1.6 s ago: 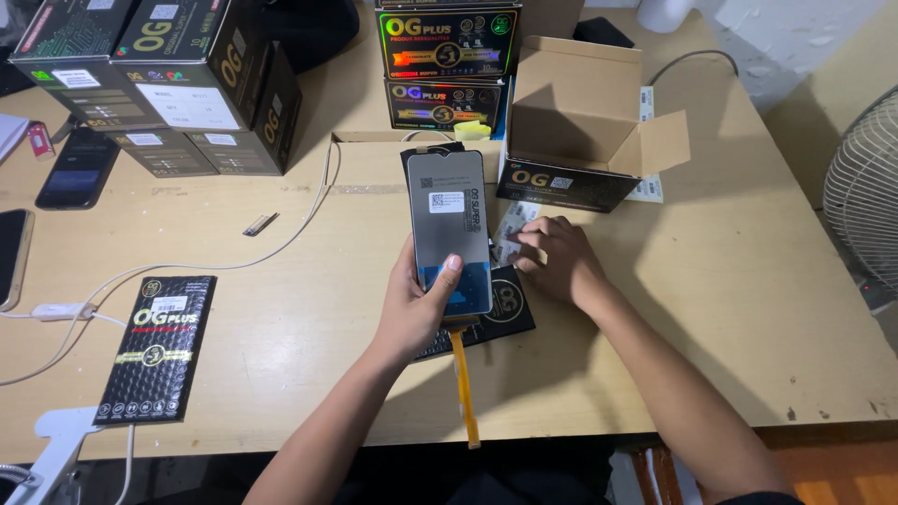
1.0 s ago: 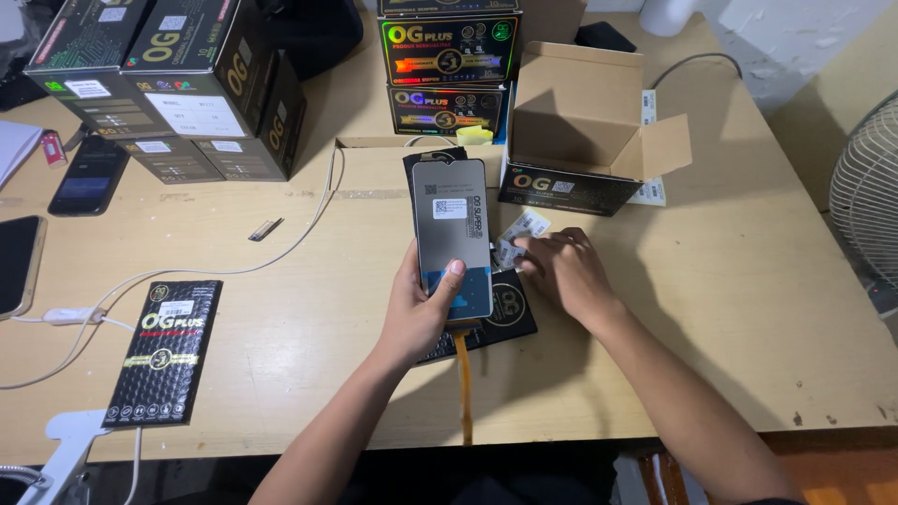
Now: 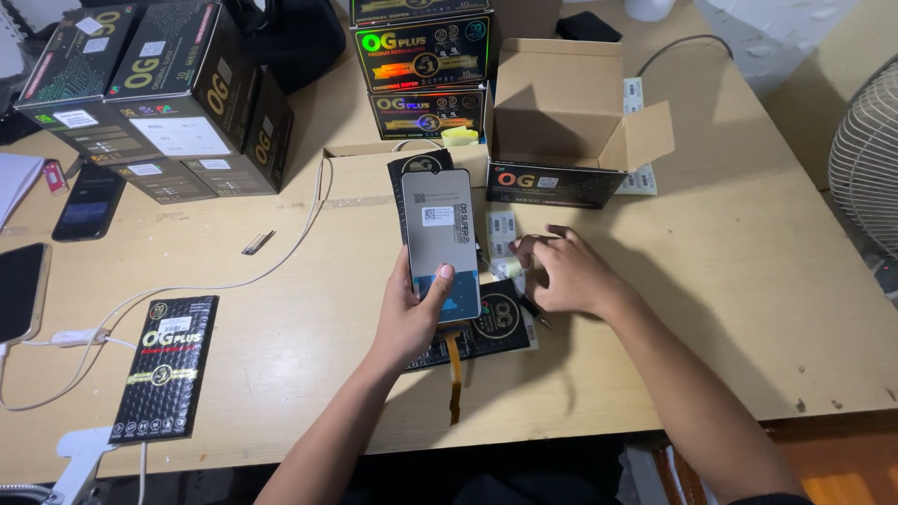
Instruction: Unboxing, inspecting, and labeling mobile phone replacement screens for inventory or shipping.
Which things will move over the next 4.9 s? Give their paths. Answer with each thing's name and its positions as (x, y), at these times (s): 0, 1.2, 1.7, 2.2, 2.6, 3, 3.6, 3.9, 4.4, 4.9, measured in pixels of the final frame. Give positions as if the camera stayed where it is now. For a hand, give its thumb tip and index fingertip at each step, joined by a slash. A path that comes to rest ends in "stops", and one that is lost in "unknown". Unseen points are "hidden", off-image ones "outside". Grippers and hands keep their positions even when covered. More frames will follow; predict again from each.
phone replacement screen with orange flex cable: (441, 247) (496, 267) (502, 271) (460, 277) (444, 274) (464, 274) (483, 290) stops
pen: (530, 309) (530, 309) (530, 309) (516, 288) (525, 293) (610, 243) (577, 294) stops
small white barcode sticker: (514, 267) (492, 273) (495, 272) (459, 272) (440, 265) (456, 266) (486, 292) stops
left hand: (450, 259)/(446, 243) (507, 297)/(496, 281) (509, 299)/(501, 281) (437, 264)/(458, 276) (440, 257)/(448, 251) (465, 274)/(460, 264) (508, 302)/(503, 281) (507, 290)/(508, 284) stops
right hand: (534, 283)/(529, 266) (501, 274)/(509, 272) (511, 262)/(521, 252) (513, 297)/(517, 286) (532, 307)/(543, 301) (553, 258)/(579, 252) (503, 277)/(530, 292) (508, 270)/(534, 290) (502, 267)/(529, 289) (508, 264)/(534, 288)

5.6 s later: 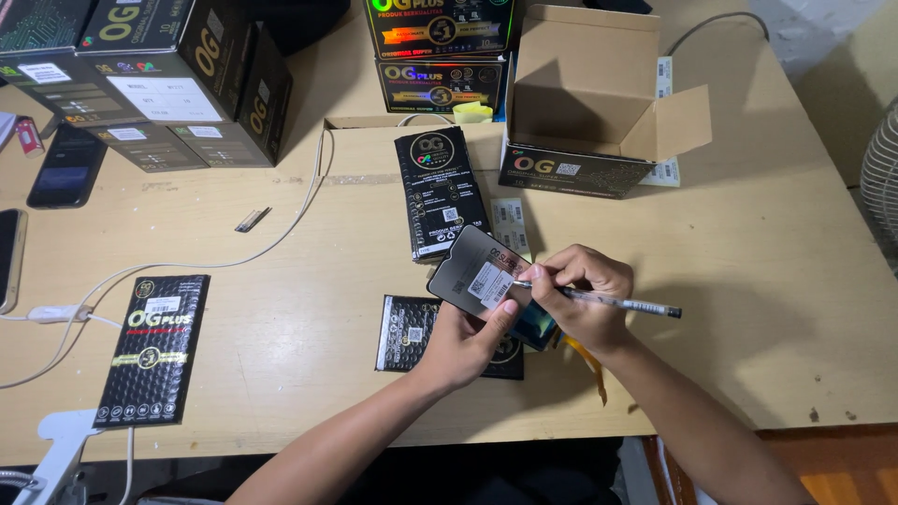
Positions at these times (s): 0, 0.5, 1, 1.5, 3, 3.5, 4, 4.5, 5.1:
phone replacement screen with orange flex cable: (494, 288) (495, 286) (503, 285) (543, 283) (510, 243) hidden hidden hidden hidden
black OG bubble sleeve: (449, 338) (449, 338) (449, 338) (452, 337) (429, 286) (549, 245) (595, 141) (589, 160) (601, 158)
pen: (598, 297) (603, 294) (573, 266) hidden (597, 221) stops
small white barcode sticker: (497, 289) (498, 288) (498, 279) (542, 271) hidden hidden hidden hidden hidden
black OG bubble sleeve: (441, 192) (441, 192) (441, 192) (441, 192) (441, 192) (441, 192) (441, 192) (441, 192) (414, 190)
left hand: (519, 296)/(519, 278) (518, 299)/(516, 275) (506, 286)/(498, 256) (511, 306)/(511, 279) (500, 304)/(461, 223) (510, 310)/(467, 245) (494, 297)/(480, 258) (480, 282)/(463, 239) (373, 223)/(386, 215)
right hand: (526, 264)/(554, 292) (531, 261)/(558, 288) (549, 272)/(563, 244) (578, 240)/(565, 197) (566, 251)/(575, 204) (600, 230)/(624, 181) (568, 132)/(548, 109) (562, 156)/(557, 143) (525, 260)/(517, 244)

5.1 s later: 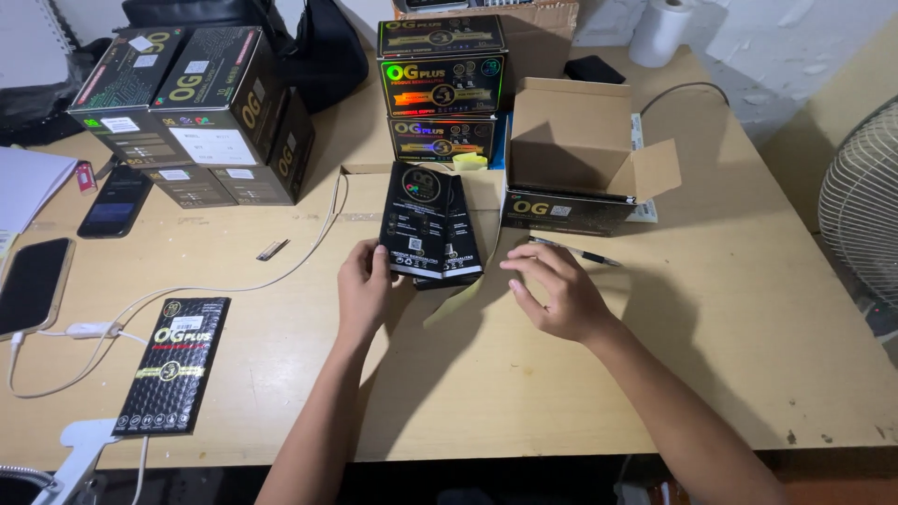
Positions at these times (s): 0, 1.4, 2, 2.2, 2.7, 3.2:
black OG bubble sleeve: (417, 220) (481, 322) (486, 345) (476, 344) stops
phone replacement screen with orange flex cable: hidden (535, 279) (580, 283) (543, 317) (481, 267) (505, 236)
left hand: (381, 250)/(392, 244) (521, 361)/(490, 278) (503, 334)/(509, 305) (504, 332)/(513, 328) (453, 296)/(465, 295) (505, 314)/(510, 327)
right hand: (513, 282)/(505, 267) (568, 255)/(579, 279) (632, 229)/(636, 246) (565, 259)/(577, 281) (510, 302)/(512, 303) (520, 284)/(518, 294)

